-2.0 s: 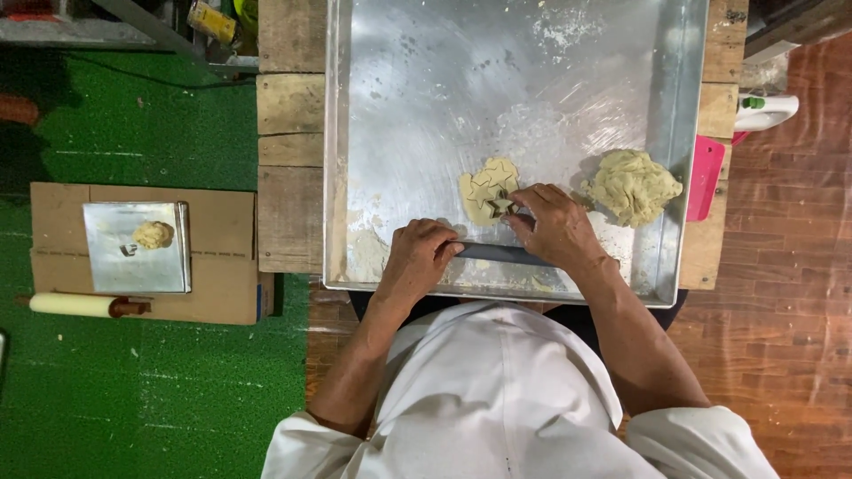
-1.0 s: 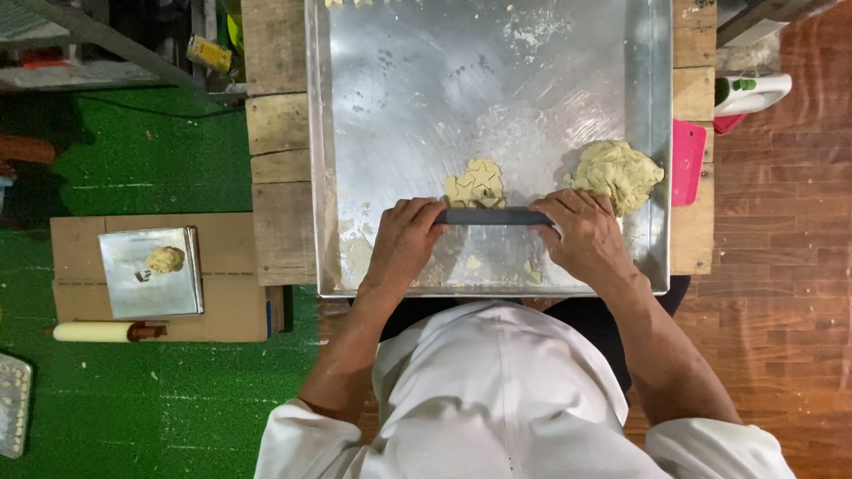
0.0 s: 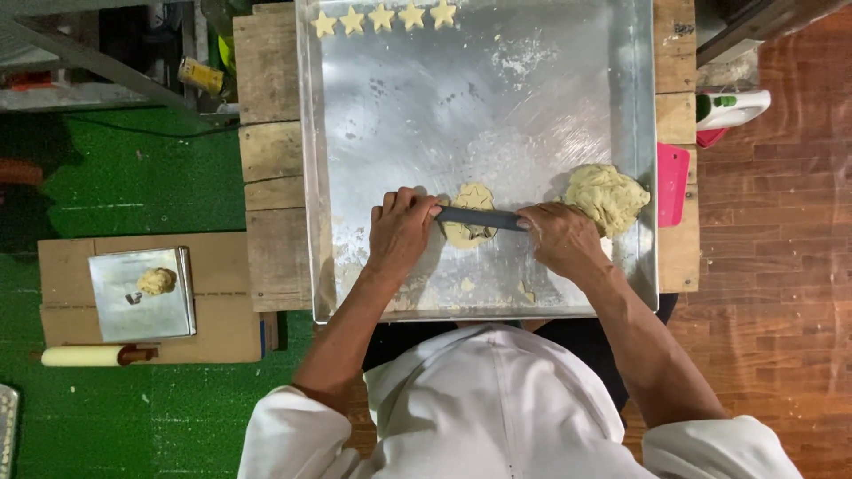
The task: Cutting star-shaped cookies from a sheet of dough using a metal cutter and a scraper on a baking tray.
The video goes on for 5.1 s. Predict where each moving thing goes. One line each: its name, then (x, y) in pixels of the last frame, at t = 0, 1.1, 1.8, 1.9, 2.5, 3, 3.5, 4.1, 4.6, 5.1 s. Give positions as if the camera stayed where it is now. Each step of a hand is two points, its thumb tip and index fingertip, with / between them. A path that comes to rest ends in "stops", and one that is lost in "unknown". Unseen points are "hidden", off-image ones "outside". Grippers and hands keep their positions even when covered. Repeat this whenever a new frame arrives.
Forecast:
dark gray rolling rod: (482, 218) (480, 235) (481, 221) (482, 229) (500, 287) (503, 289) (505, 290) (514, 289) stops
left hand: (439, 210)/(435, 207) (435, 240)/(438, 226) (433, 208)/(433, 211) (433, 222)/(434, 219) (452, 289)/(450, 276) (444, 271)/(444, 265) (441, 269)/(445, 266) (431, 231)/(439, 217) (431, 219)/(453, 211) (435, 220)/(449, 204)
right hand: (530, 221)/(521, 219) (517, 245)/(518, 239) (525, 233)/(519, 227) (519, 236)/(518, 228) (523, 273)/(513, 265) (469, 192)/(469, 184) (468, 197)/(466, 195) (508, 199)/(496, 193) (492, 213)/(496, 203) (523, 231)/(516, 214)

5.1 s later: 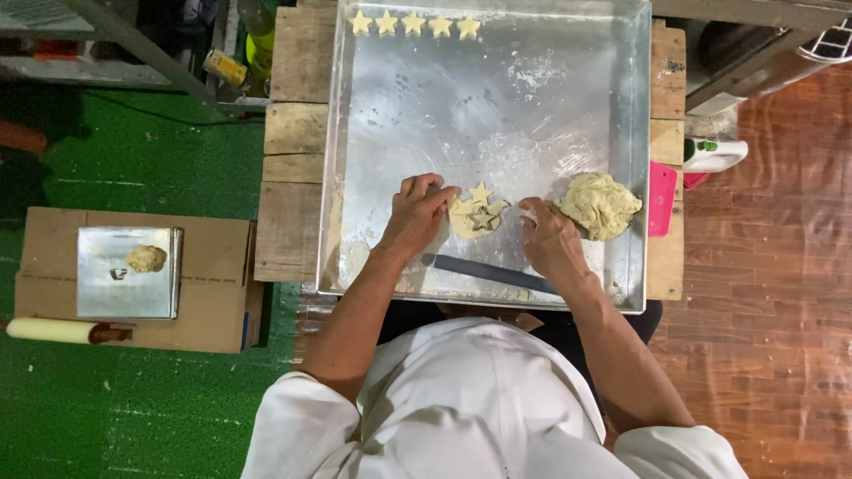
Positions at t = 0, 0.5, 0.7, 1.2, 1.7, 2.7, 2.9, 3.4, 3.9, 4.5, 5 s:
metal star cookie cutter: (482, 220) (484, 218) (483, 218) (511, 216) hidden hidden hidden hidden (558, 261) stops
flat sheet of dough: (473, 218) (470, 218) (470, 218) (471, 219) (472, 217) (469, 219) (468, 221) (466, 222) (465, 226) (468, 229) (474, 259)
left hand: (443, 208)/(457, 195) (443, 206)/(455, 194) (443, 207)/(453, 194) (441, 206)/(455, 194) (440, 207)/(457, 196) (444, 208)/(460, 196) (444, 209)/(452, 198) (436, 212)/(447, 205) (452, 230)/(453, 217) (455, 228)/(462, 225) (456, 240)/(458, 240)
right hand: (523, 225)/(518, 209) (502, 213)/(498, 215) (499, 213)/(494, 214) (519, 212)/(507, 215) (540, 223)/(521, 221) (500, 225)/(489, 212) (500, 227)/(487, 222) (503, 256)/(492, 261) (478, 248)/(484, 232) (486, 241)/(484, 233) (500, 235)/(494, 226)

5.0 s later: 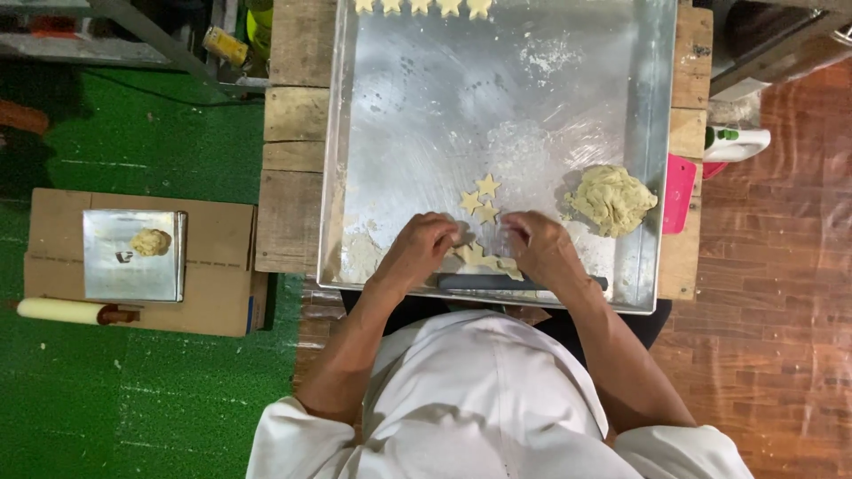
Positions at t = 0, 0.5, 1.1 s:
left hand: (461, 238)/(464, 236) (454, 224)/(457, 219) (448, 225)/(457, 217)
right hand: (508, 233)/(501, 223) (490, 224)/(498, 207) (497, 220)/(496, 211)

